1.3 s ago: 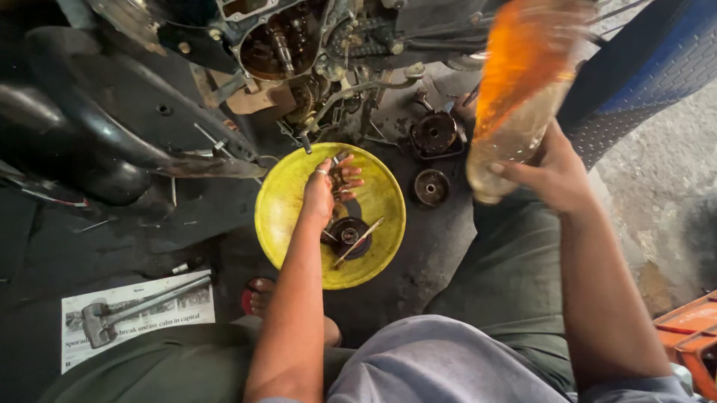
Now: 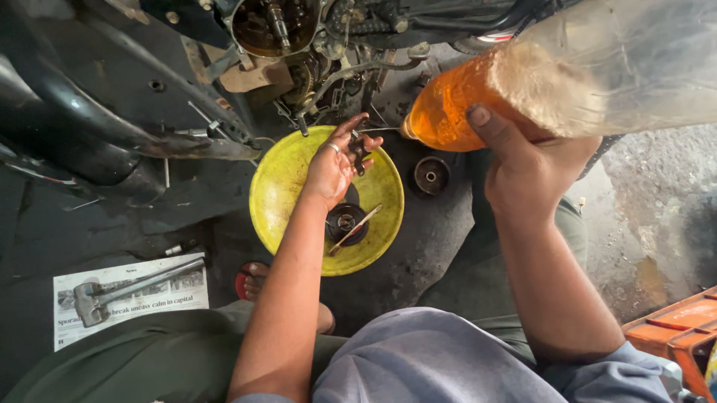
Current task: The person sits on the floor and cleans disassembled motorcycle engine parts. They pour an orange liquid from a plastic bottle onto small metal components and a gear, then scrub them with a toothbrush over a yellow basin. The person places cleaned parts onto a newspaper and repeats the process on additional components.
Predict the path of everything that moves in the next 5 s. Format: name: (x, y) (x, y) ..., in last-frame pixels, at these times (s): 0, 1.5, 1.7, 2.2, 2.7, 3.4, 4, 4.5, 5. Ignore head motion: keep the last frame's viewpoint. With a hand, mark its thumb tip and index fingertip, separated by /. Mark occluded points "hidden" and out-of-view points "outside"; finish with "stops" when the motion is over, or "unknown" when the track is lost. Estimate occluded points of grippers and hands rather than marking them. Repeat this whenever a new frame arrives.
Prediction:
plastic bottle of orange liquid: (571, 87) (573, 81) (576, 87) (584, 84) (586, 80) (582, 80) (571, 86) (506, 74) (461, 195)
dark metal lever bracket: (357, 151) (354, 141) (356, 145) (363, 145) (362, 146) (362, 145) (358, 142) (341, 145) (337, 169)
left hand: (346, 135)/(363, 115) (344, 136)/(360, 116) (361, 139)/(357, 122) (358, 140)/(361, 122) (359, 140)/(361, 123) (353, 134)/(357, 117) (350, 132)/(353, 117) (346, 139)/(346, 119) (356, 170)/(338, 145)
right hand: (477, 114)/(529, 74) (470, 126)/(506, 89) (491, 110)/(552, 69) (499, 98)/(565, 61) (496, 96)/(561, 66) (486, 103)/(535, 65) (472, 113)/(512, 80) (442, 117)/(455, 93) (442, 190)/(450, 172)

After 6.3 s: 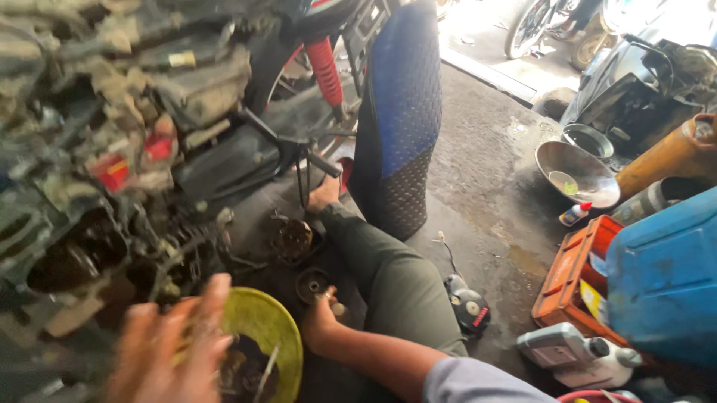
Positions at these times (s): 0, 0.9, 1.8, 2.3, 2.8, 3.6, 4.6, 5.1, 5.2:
dark metal lever bracket: (202, 334) hidden outside hidden hidden hidden hidden hidden hidden
handful of small metal parts (spring, washers, bolt): hidden hidden hidden hidden (225, 345) (225, 345) (224, 353) (219, 374) (217, 369)
right hand: (313, 332)/(319, 317) (290, 353)/(287, 343) (301, 325)/(306, 314) (302, 329)/(303, 318) (268, 324)/(264, 316) (241, 346)/(220, 345) (232, 358)/(230, 351) (221, 391)/(232, 384) (225, 375)/(227, 374)

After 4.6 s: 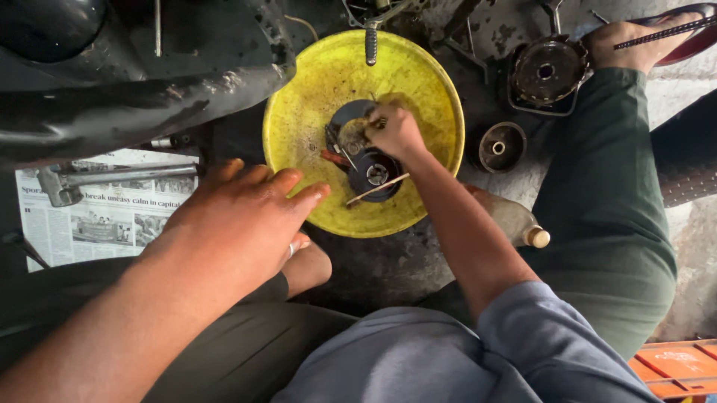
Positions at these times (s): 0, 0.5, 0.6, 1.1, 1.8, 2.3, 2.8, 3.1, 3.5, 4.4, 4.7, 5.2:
plastic bottle of orange liquid: (502, 217) (502, 217) (502, 217) (502, 217) (502, 217) (502, 217) (502, 217) (502, 217) (493, 221) outside outside outside
handful of small metal parts (spring, washers, bolt): (370, 121) (352, 135) (357, 132) (392, 120) (357, 141) (347, 139) (371, 133) (381, 177) (348, 165) (376, 150) (381, 154) (400, 161)
left hand: (302, 247)/(319, 191) (295, 248)/(317, 192) (296, 251)/(316, 195) (302, 259)/(320, 203) (301, 251)/(321, 190) (298, 255)/(322, 193) (373, 97)/(372, 123) (381, 117)/(405, 138) (362, 123)/(370, 127) (387, 107)/(396, 126) (391, 120)/(406, 126) (391, 149)/(421, 131)
right hand: (369, 130)/(370, 119) (341, 149)/(350, 149) (356, 142)/(356, 139) (386, 99)/(383, 100) (354, 150)/(358, 139) (349, 147)/(355, 143) (370, 146)/(375, 126) (380, 159)/(393, 138) (474, 217)/(484, 203) (549, 249)/(617, 211) (551, 253)/(620, 233) (600, 284)/(691, 263)

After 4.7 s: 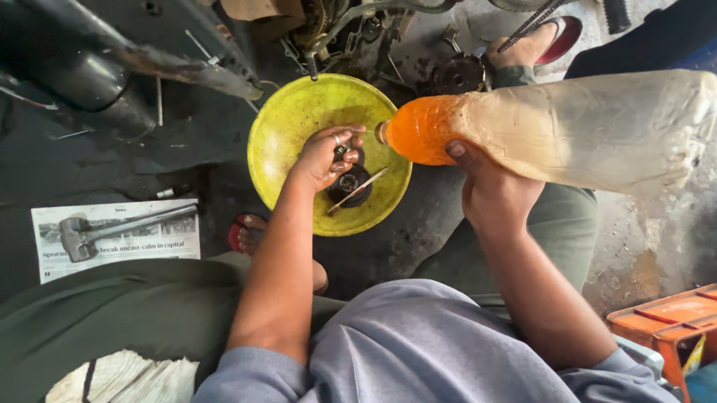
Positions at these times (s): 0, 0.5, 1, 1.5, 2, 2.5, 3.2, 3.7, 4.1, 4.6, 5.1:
plastic bottle of orange liquid: (549, 130) (568, 127) (568, 117) (569, 108) (576, 116) (573, 119) (567, 121) (565, 121) (566, 119) (565, 119) (561, 122)
handful of small metal parts (spring, washers, bolt): (342, 151) (354, 146) (338, 142) (340, 140) (347, 141) stops
left hand: (345, 127)/(358, 130) (347, 143)/(367, 126) (335, 116)/(349, 123) (334, 120)/(353, 117) (342, 126)/(359, 115) (338, 127)/(350, 124) (331, 111)/(363, 117) (325, 106)/(364, 116) (323, 106)/(363, 116) (329, 112)/(363, 116) (327, 110)/(362, 116)
right hand: (455, 149)/(488, 118) (484, 150)/(526, 115) (709, 102)/(697, 77) (543, 126)/(593, 87) (546, 130)/(608, 99) (538, 133)/(594, 102) (537, 135)/(597, 103) (533, 139)/(586, 103) (536, 135)/(596, 103) (529, 136)/(593, 99) (526, 138)/(588, 97)

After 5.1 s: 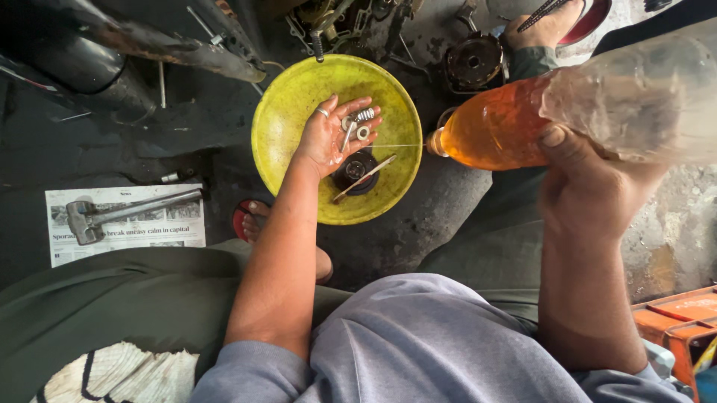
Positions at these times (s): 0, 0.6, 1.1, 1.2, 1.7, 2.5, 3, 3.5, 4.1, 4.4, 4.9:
handful of small metal parts (spring, washers, bolt): (357, 127) (356, 127) (353, 127) (353, 127) (350, 122) (345, 124) (355, 125) (354, 118) (368, 115) (370, 114) (370, 120)
left hand: (333, 94)/(369, 100) (332, 94)/(368, 101) (331, 94)/(366, 106) (331, 93)/(366, 105) (346, 98)/(358, 111) (340, 84)/(347, 111) (362, 97)/(359, 110) (359, 96)/(361, 113) (376, 111)/(381, 117) stops
right hand: (547, 129)/(619, 84) (545, 133)/(619, 90) (562, 129)/(629, 91) (562, 126)/(633, 88) (548, 123)/(619, 82) (532, 128)/(607, 93) (538, 121)/(609, 89) (546, 118)/(614, 89) (550, 118)/(623, 87) stops

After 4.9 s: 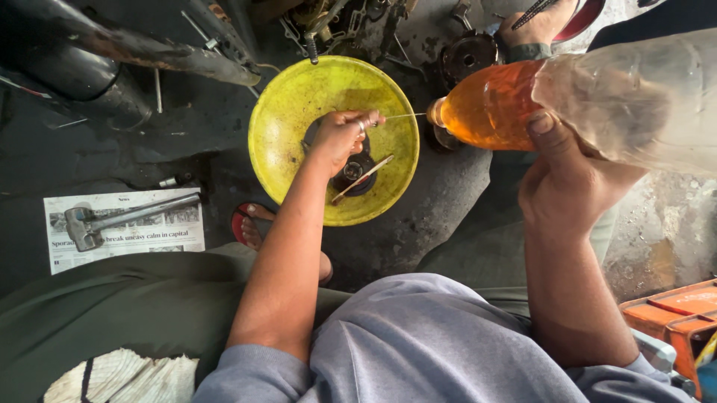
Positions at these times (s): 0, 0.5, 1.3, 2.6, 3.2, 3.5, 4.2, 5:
plastic bottle of orange liquid: (585, 103) (575, 120) (582, 120) (575, 109) (573, 106) (582, 76) (489, 170) (473, 182)
handful of small metal parts (spring, washers, bolt): (366, 121) (353, 129) (363, 124) (365, 132) (366, 130) (370, 135) hidden hidden
left hand: (373, 116)/(380, 120) (351, 110)/(358, 112) (346, 88)/(369, 97) (343, 89)/(380, 109) (341, 87)/(380, 107) (369, 113)/(382, 111) (361, 164)/(369, 154) (363, 152)/(371, 142)
right hand: (541, 117)/(616, 81) (522, 140)/(591, 105) (528, 136)/(593, 104) (526, 121)/(599, 86) (515, 118)/(578, 86) (528, 91)/(564, 69) (489, 176)/(490, 140) (457, 183)/(461, 174)

